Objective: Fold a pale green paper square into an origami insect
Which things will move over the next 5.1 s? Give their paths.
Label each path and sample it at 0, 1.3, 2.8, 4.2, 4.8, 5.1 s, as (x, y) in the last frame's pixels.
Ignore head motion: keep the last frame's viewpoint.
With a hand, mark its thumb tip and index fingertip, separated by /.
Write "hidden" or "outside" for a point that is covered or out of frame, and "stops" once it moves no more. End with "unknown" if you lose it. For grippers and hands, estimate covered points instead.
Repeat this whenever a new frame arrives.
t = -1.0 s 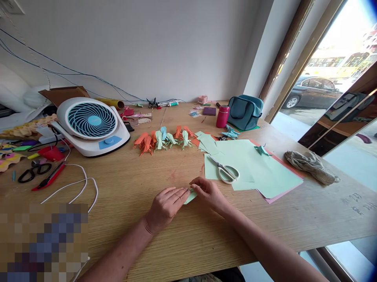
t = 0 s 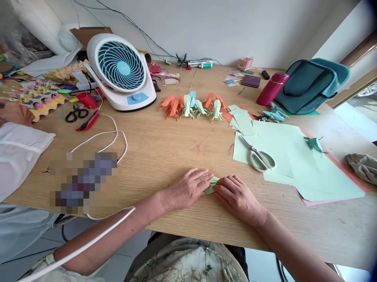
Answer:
left hand: (205, 192)/(211, 187) (205, 189)/(207, 189) (209, 191)/(207, 191) (209, 191)/(207, 194) (207, 189)/(207, 193) (208, 189)/(209, 191)
right hand: (217, 190)/(214, 192) (214, 190)/(211, 192) (213, 191)/(212, 194) (221, 192)/(218, 196) (238, 195)/(233, 194) (225, 194)/(220, 196)

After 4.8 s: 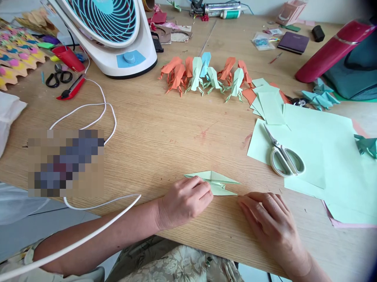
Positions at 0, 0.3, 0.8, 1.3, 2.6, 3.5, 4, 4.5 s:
left hand: (208, 192)/(207, 196) (209, 192)/(210, 194) (211, 192)/(212, 192) (210, 191)/(210, 193) (210, 188)/(210, 192) (211, 186)/(210, 190) (208, 182)/(211, 190) (207, 183)/(210, 188)
right hand: (247, 204)/(240, 203) (230, 201)/(223, 201) (224, 199)/(217, 198) (223, 195)/(219, 198) (227, 193)/(224, 196) (233, 192)/(229, 193) (231, 191)/(232, 196) (222, 189)/(230, 192)

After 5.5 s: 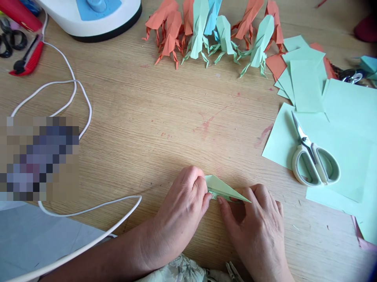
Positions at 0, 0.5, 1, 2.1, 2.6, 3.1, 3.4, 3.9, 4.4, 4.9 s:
left hand: (207, 192)/(207, 196) (210, 199)/(213, 198) (205, 227)/(216, 199) (207, 240)/(219, 198) (209, 240)/(220, 198) (210, 237)/(219, 198) (210, 236)/(220, 197) (209, 235)/(220, 197) (210, 240)/(219, 197) (210, 235)/(220, 196)
right hand: (222, 197)/(232, 200) (226, 196)/(233, 203) (228, 195)/(235, 207) (248, 210)/(247, 201) (235, 203)/(233, 205) (235, 200)/(235, 202) (239, 201)/(239, 204) (244, 224)/(232, 209) (239, 222)/(234, 202) (247, 225)/(242, 204)

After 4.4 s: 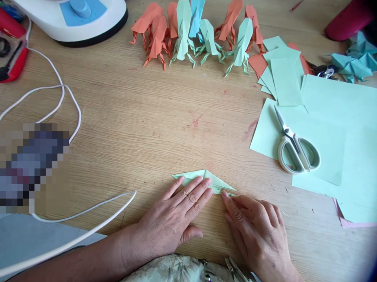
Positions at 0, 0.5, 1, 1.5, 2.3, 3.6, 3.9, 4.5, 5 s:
pale green folded paper: (209, 179) (209, 179) (198, 177) (196, 177) (205, 178) (199, 182) (199, 182) (202, 181) (205, 180)
left hand: (205, 234)/(212, 191) (205, 229)/(212, 190) (206, 222)/(212, 189) (205, 224)/(208, 193) (198, 219)/(204, 200) (184, 227)/(194, 190) (186, 227)/(194, 190) (187, 227)/(198, 191) (192, 206)/(205, 191)
right hand: (232, 213)/(225, 195) (239, 215)/(233, 195) (221, 196)/(208, 189) (220, 209)/(206, 194) (222, 214)/(205, 197) (214, 216)/(201, 197) (216, 217)/(203, 193) (218, 216)/(202, 193) (218, 212)/(200, 194)

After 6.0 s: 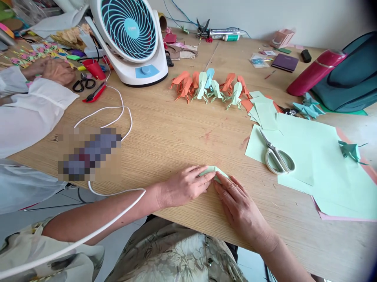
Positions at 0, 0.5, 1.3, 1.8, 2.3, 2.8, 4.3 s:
pale green folded paper: (214, 171) (214, 169) (214, 172) (212, 170) (211, 172) (209, 175) (206, 174)
left hand: (205, 187)/(211, 182) (205, 199)/(214, 181) (207, 193)/(213, 178) (206, 177)/(209, 177) (207, 180)/(206, 182) (193, 179)/(193, 183) (192, 177)/(192, 181)
right hand: (225, 198)/(212, 181) (226, 198)/(212, 181) (225, 196)/(212, 181) (217, 183)/(213, 183) (215, 183)/(212, 186) (214, 185)/(210, 188) (211, 183)/(209, 185)

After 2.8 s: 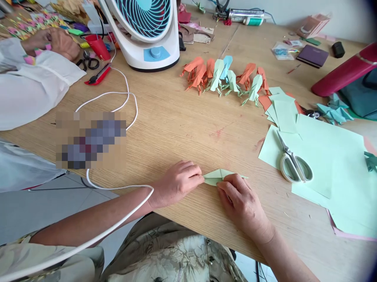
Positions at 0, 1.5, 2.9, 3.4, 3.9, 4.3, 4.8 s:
left hand: (202, 180)/(201, 184) (200, 177)/(200, 181) (197, 176)/(199, 179) (194, 176)/(197, 179) (191, 175)/(195, 179) (188, 189)/(199, 176) (204, 209)/(213, 182)
right hand: (223, 188)/(219, 191) (219, 185)/(217, 187) (215, 182)/(220, 188) (215, 182)/(217, 185) (215, 180)/(218, 185) (216, 181)/(218, 185) (223, 181)/(221, 184)

